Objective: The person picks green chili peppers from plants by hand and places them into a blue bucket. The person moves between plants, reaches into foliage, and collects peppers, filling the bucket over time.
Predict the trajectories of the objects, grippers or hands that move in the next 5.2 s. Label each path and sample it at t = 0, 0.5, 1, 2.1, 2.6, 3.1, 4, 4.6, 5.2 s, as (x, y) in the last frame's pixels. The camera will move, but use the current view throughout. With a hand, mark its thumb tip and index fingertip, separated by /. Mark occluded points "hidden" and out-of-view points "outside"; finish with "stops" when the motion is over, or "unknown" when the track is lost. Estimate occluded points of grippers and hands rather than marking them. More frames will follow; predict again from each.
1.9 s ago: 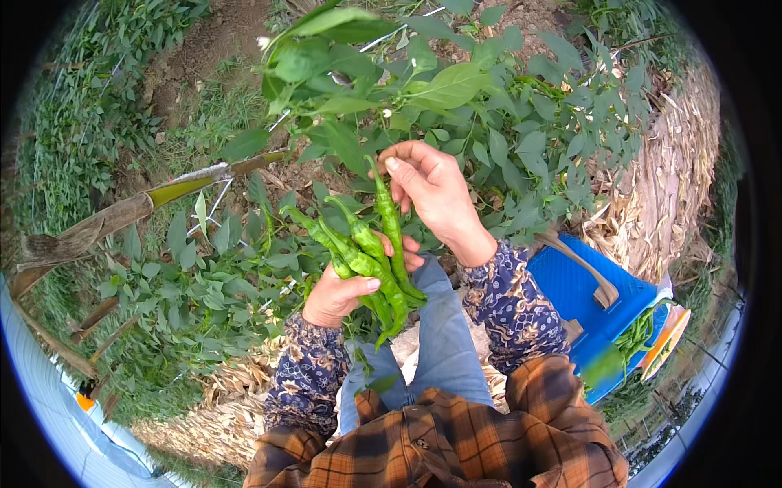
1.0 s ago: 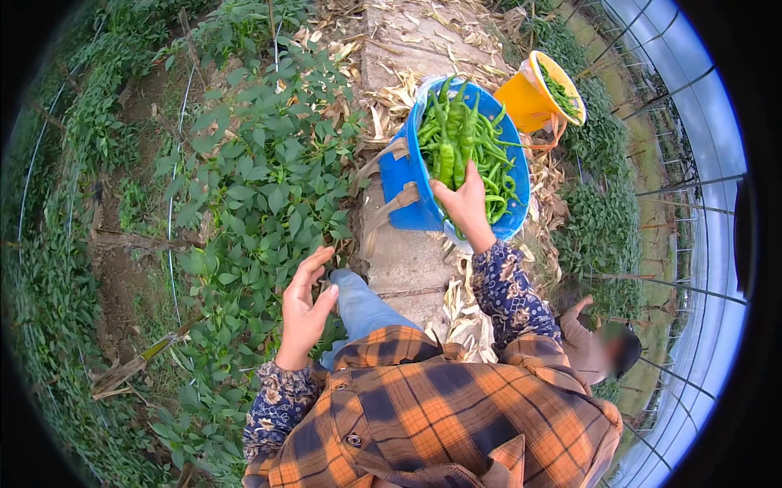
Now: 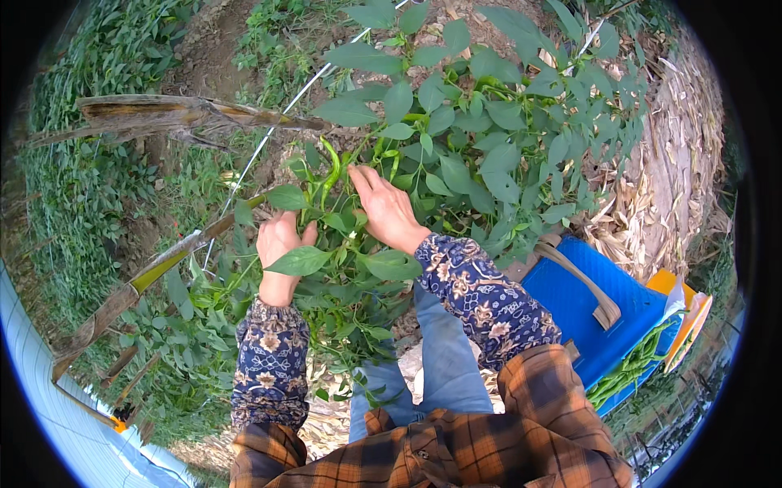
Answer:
bunch of green chili peppers: hidden hidden hidden hidden hidden (359, 182) (284, 298) (358, 333) (363, 338)
left hand: (311, 225)/(299, 212) outside (302, 111)/(295, 85) (444, 116)/(451, 90) (440, 134)/(439, 97) (412, 165)/(394, 146) (305, 275)/(329, 248) (375, 319)/(374, 317) (383, 328)/(377, 326)
right hand: (364, 205)/(353, 166) (319, 49)/(331, 43) (429, 147)/(429, 157) (459, 89)/(459, 84) (443, 133)/(449, 118) (379, 180)/(379, 163) (548, 126)/(574, 145) (455, 73)/(456, 68) (495, 44)/(504, 38)

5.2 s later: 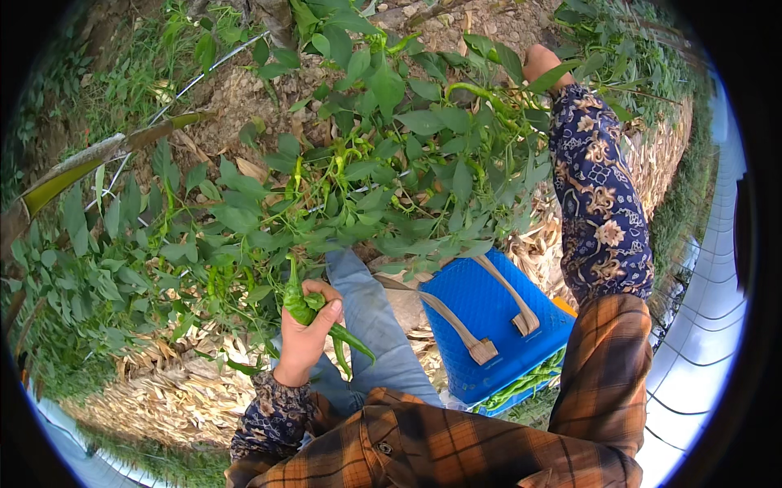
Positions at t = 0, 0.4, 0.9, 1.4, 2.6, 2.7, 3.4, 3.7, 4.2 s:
bunch of green chili peppers: (313, 312) (309, 288) (330, 247) (290, 230) (309, 272) (312, 286) (289, 306) (278, 309) (285, 328)
yellowish shriveled chili pepper: hidden hidden hidden hidden hidden hidden (287, 132) (284, 128) (289, 160)
left hand: (340, 304)/(330, 300) (286, 265)/(314, 225) (348, 246)/(352, 230) (313, 232)/(302, 211) (325, 286)/(324, 266) (330, 304)/(329, 283) (316, 323)/(306, 304) (302, 325)/(292, 308) (308, 347)/(300, 322)
right hand: (522, 66)/(531, 66) (440, 279)/(461, 268) (432, 112)/(434, 98) (450, 94)/(456, 92) (357, 177)/(361, 176) (339, 166)/(348, 174) (309, 154)/(313, 151) (294, 134)/(305, 126) (311, 178)/(322, 173)

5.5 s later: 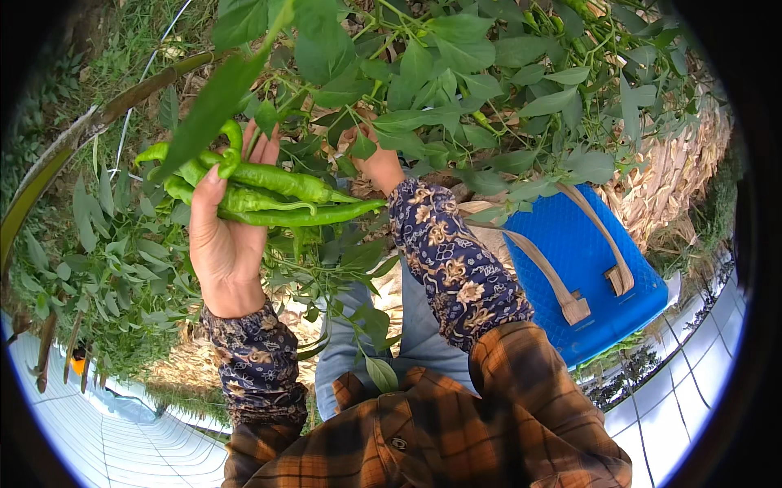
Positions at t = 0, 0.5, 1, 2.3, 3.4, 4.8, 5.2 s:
bunch of green chili peppers: (250, 193) (188, 82) (199, 115) (334, 304) (317, 363) (607, 390) hidden
left hand: (216, 168)/(233, 127) (156, 63)/(165, 55) (179, 90)/(193, 80) (336, 337)/(351, 314) (309, 384)/(335, 369) (379, 287)/(390, 259) (276, 257)/(273, 245)
right hand: (347, 141)/(348, 124) (368, 87)/(364, 91) (383, 109)/(377, 113) (414, 222)/(416, 176) (396, 319)/(395, 298) (586, 383)/(596, 384) (529, 366)/(547, 354)

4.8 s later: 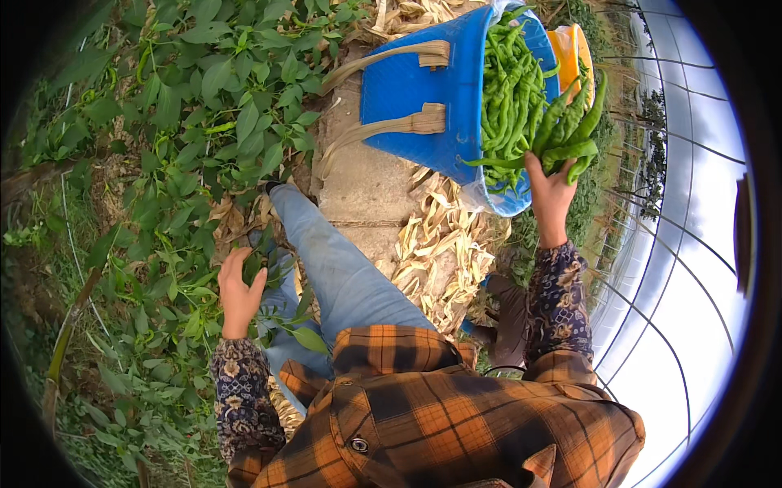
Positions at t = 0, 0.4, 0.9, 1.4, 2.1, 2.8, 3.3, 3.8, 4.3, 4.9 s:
left hand: (265, 272)/(252, 250) (240, 320)/(234, 315) (202, 342)/(201, 340) (202, 347)/(200, 342) (219, 405)/(216, 399) (256, 297)/(251, 287) (234, 246)/(217, 241) (233, 256)/(224, 242) (256, 273)/(233, 255) (250, 311)/(248, 310)
right hand: (529, 154)/(548, 143) (433, 206)/(435, 179) (294, 289)/(287, 281) (259, 327)/(246, 313) (226, 281)/(228, 282) (200, 187)/(210, 190) (191, 227)/(201, 233) (197, 215)/(205, 221) (203, 143)/(207, 150) (223, 276)/(232, 272)

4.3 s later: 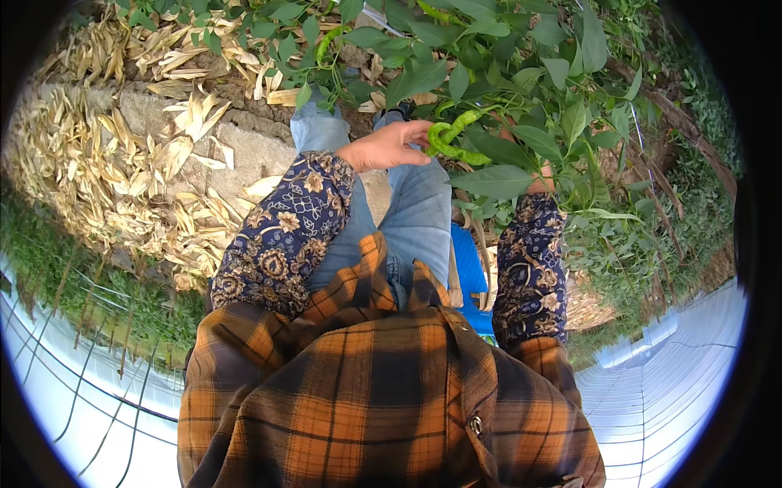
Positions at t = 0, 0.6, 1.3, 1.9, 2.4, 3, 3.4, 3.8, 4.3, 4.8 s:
small green chili pepper: hidden hidden hidden hidden hidden hidden hidden hidden (474, 99) (494, 162)
left hand: (429, 159)/(443, 131) (346, 92)/(346, 86) (240, 36)/(242, 23) (415, 131)/(437, 118) (423, 105)/(439, 94) (469, 35)/(487, 39) (481, 38)/(485, 35) (492, 43)/(503, 44) (477, 43)/(487, 42) (490, 178)/(493, 159)
right hand: (522, 148)/(511, 140) (441, 118)/(425, 116) (449, 162)/(444, 154) (531, 112)/(534, 101) (459, 149)/(462, 147) (483, 157)/(486, 153) (499, 138)/(499, 133) (471, 90)/(469, 85) (487, 110)/(480, 105) (505, 168)/(497, 163)

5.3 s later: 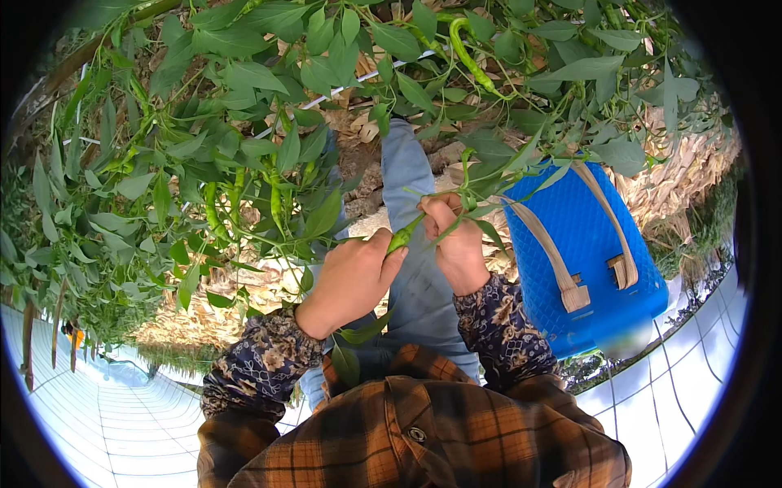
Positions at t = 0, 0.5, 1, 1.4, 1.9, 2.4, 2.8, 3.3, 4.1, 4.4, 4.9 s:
small green chili pepper: (401, 238) (377, 236) (377, 233) (385, 223) hidden hidden hidden hidden hidden hidden hidden
leafy pepper sprig: (486, 195) (422, 186) (468, 207) hidden hidden hidden hidden hidden hidden hidden hidden
left hand: (401, 251)/(385, 251) (374, 248)/(365, 241) (372, 243)/(367, 228) (383, 234)/(393, 218) (415, 214)/(408, 209) (387, 87)/(379, 69) (328, 119)/(337, 104) (286, 102)/(299, 102) (303, 88)/(312, 99) (323, 73)/(336, 80) (325, 84)/(335, 89)
right hand: (426, 200)/(427, 207) (407, 204)/(395, 204) (440, 200)/(441, 205) (431, 210)/(446, 189) (482, 199)/(477, 198) (427, 203)/(423, 194) (446, 210)/(441, 202) (340, 201)/(340, 185) (378, 192)/(377, 183) (346, 164)/(351, 148) (347, 174)/(344, 177)

